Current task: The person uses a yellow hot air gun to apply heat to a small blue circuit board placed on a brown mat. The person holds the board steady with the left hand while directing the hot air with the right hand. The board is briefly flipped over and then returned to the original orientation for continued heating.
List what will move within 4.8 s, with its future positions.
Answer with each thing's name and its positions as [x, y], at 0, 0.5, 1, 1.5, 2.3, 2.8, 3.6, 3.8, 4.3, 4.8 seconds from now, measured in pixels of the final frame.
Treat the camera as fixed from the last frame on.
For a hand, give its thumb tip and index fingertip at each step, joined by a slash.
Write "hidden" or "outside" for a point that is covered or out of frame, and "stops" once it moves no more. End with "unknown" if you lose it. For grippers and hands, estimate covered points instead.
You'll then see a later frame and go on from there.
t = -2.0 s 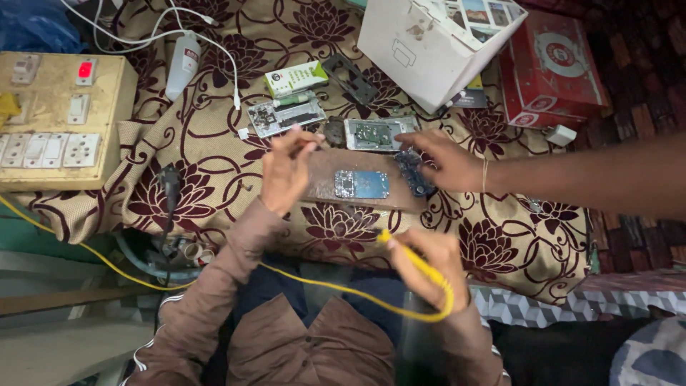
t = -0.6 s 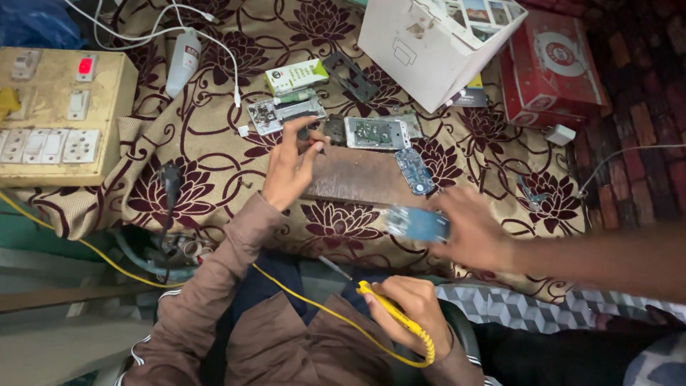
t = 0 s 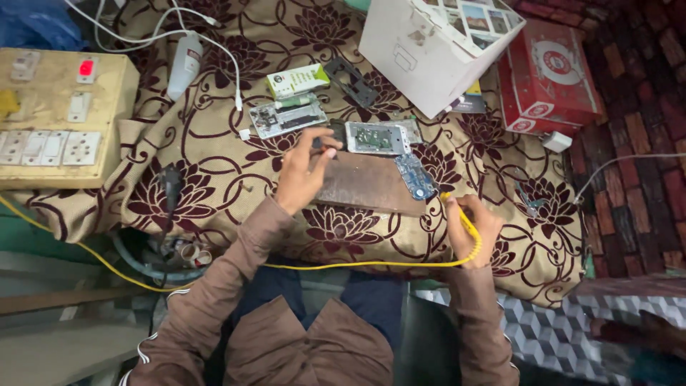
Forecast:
yellow soldering iron: [457, 209] [446, 218] [440, 209] [429, 229] [435, 245] [436, 235] [437, 231] [435, 240] [446, 230] [414, 241]
small blue circuit board: [415, 177] [415, 177] [404, 179] [379, 201] [374, 196] stops
left hand: [332, 151]/[330, 131] [332, 156]/[331, 137] [333, 157]/[332, 139] [343, 162]/[344, 143] [353, 176]/[354, 158] [352, 181]/[350, 158] [357, 185]/[356, 160] stops
right hand: [452, 197]/[455, 204] [441, 209]/[443, 216] [432, 197]/[435, 203] [425, 223]/[425, 226] [433, 239]/[433, 243] [434, 229]/[435, 237] [435, 225]/[435, 232] [432, 232]/[434, 240] [451, 227]/[447, 230] [411, 236]/[410, 239]

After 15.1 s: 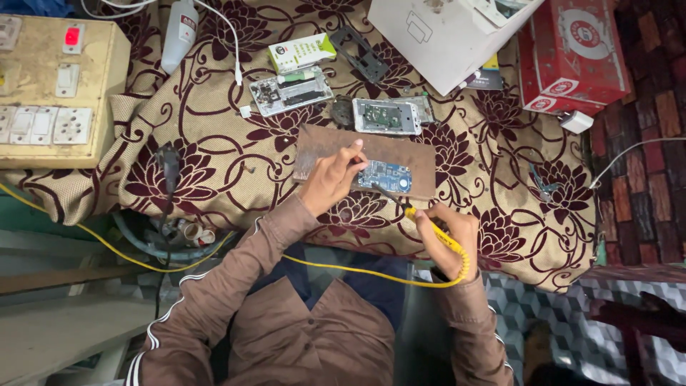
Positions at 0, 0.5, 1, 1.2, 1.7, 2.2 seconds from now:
yellow soldering iron: [424, 222] [427, 223] [435, 221] [430, 221] [429, 222] [443, 216]
left hand: [360, 165]/[360, 139] [361, 165]/[362, 140] [356, 164]/[353, 135] [354, 163]/[354, 134] [355, 163]/[352, 135] [349, 156]/[350, 126]
right hand: [420, 215]/[423, 221] [422, 216]/[424, 224] [432, 211]/[432, 216] [425, 212]/[429, 219] [423, 212]/[428, 221] [441, 204]/[443, 213]

